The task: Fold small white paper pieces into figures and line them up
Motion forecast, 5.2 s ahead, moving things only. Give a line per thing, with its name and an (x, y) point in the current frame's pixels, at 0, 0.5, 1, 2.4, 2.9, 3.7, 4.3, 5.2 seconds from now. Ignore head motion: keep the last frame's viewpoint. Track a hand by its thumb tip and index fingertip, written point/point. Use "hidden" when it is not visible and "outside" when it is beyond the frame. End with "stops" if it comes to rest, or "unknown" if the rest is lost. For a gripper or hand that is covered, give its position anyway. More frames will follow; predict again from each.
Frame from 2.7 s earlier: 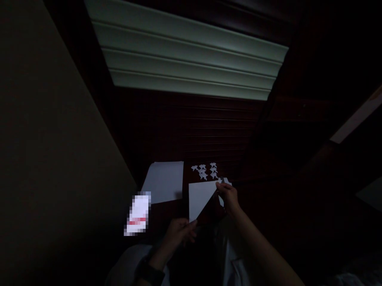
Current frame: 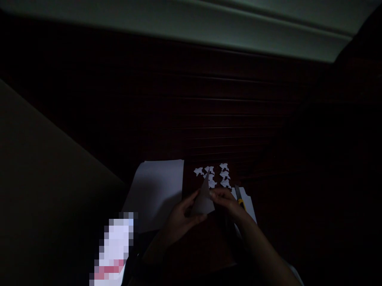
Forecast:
white square paper sheet: (204, 200) (203, 200) (204, 200) (196, 197) (209, 202) (204, 189) (200, 188) (207, 196)
left hand: (204, 215)/(200, 190) (205, 221)/(201, 191) (198, 209)/(198, 190) (176, 191)/(173, 183) (179, 212)/(184, 198) (188, 209)/(192, 204) (189, 202)/(183, 213) (195, 199)/(190, 188)
right hand: (212, 194)/(209, 203) (211, 197)/(208, 202) (210, 198)/(212, 204) (217, 197)/(213, 190) (231, 196)/(229, 189) (228, 185)/(229, 187) (226, 191)/(225, 190) (205, 195)/(203, 190)

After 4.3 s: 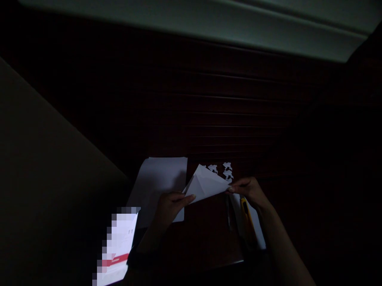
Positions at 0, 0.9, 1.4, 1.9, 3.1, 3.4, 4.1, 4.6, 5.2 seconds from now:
white square paper sheet: (205, 184) (212, 193) (200, 186) (192, 182) (202, 183) (199, 189) (218, 199) (217, 198) (208, 191)
left hand: (194, 198)/(188, 209) (200, 195)/(195, 184) (189, 191)/(188, 184) (183, 191)/(182, 187) (184, 188)/(193, 185) (198, 198)/(195, 192) (199, 203)/(202, 199) (195, 202)/(200, 201) (184, 186)/(184, 177)
right hand: (231, 189)/(230, 188) (210, 192)/(208, 187) (208, 194)/(208, 185) (204, 199)/(203, 184) (213, 193)/(213, 189) (211, 198)/(210, 191) (233, 198)/(233, 199) (237, 196)/(233, 197) (232, 191)/(226, 188)

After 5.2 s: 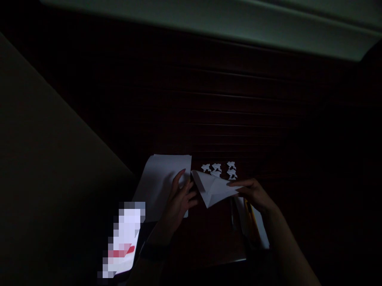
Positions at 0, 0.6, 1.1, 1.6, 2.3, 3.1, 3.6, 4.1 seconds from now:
white square paper sheet: (213, 188) (204, 187) (218, 192) (218, 191) (219, 190) (220, 191) (221, 193) (222, 194)
left hand: (190, 183)/(189, 173) (198, 190)/(193, 195) (207, 194)/(202, 183) (201, 189)/(200, 184) (204, 191)/(203, 186) (206, 192)/(204, 186) stops
right hand: (237, 189)/(231, 186) (233, 197)/(225, 176) (219, 185)/(218, 178) (219, 184)/(223, 175) (219, 184)/(225, 176) (215, 188)/(223, 176) stops

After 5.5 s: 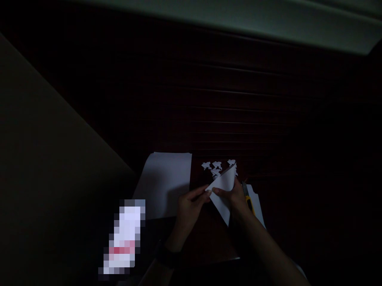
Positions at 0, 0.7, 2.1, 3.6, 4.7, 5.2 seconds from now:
white square paper sheet: (223, 193) (222, 195) (219, 204) (217, 203) (207, 200) (205, 205)
left hand: (209, 193)/(208, 186) (208, 192)/(208, 187) (210, 195)/(211, 190) (211, 195)/(211, 187) (200, 189)/(200, 180) (199, 187)/(200, 180)
right hand: (215, 189)/(222, 175) (221, 183)/(223, 176) (227, 176)/(226, 177) (227, 174)/(223, 169) (212, 186)/(210, 173) (209, 190)/(207, 176)

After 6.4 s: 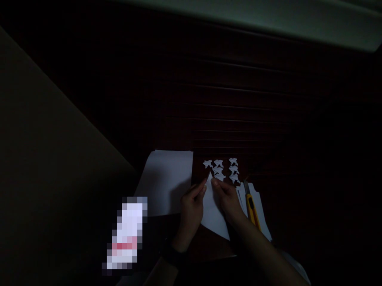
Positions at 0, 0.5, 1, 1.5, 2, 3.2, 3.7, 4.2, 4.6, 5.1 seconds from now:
left hand: (206, 189)/(208, 180) (207, 190)/(209, 181) (210, 192)/(211, 185) (213, 194)/(215, 187) (212, 195)/(215, 188) (214, 195)/(217, 188) (213, 195)/(216, 189) (212, 194)/(213, 188) stops
right hand: (216, 182)/(209, 178) (215, 183)/(208, 179) (214, 182)/(212, 181) (218, 184)/(217, 183) (219, 183)/(220, 182) (221, 181)/(222, 183) (221, 180)/(220, 182) (218, 184)/(217, 186) (217, 184)/(218, 187) (215, 188)/(218, 192)

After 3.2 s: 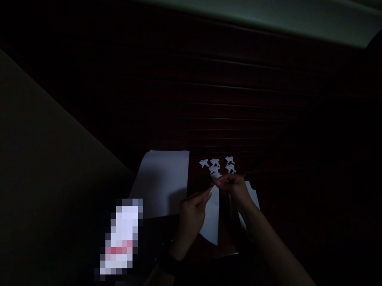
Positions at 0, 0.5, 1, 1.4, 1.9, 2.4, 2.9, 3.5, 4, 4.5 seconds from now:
white square paper sheet: (210, 215) (210, 215) (209, 215) (211, 216) (210, 215) (213, 215) (212, 212) (210, 207) (209, 204) (207, 205)
left hand: (210, 195)/(213, 188) (210, 195)/(212, 188) (208, 194)/(209, 188) (210, 195)/(209, 187) (209, 195)/(207, 189) (209, 195)/(209, 192) (207, 193)/(209, 184) (204, 191)/(204, 185) stops
right hand: (217, 181)/(218, 182) (217, 179)/(216, 182) (214, 184)/(214, 186) (214, 184)/(214, 187) (211, 188)/(214, 192) (213, 184)/(217, 190) (214, 182)/(219, 191) (213, 183)/(214, 191) (212, 184)/(213, 190) (211, 186)/(212, 192)

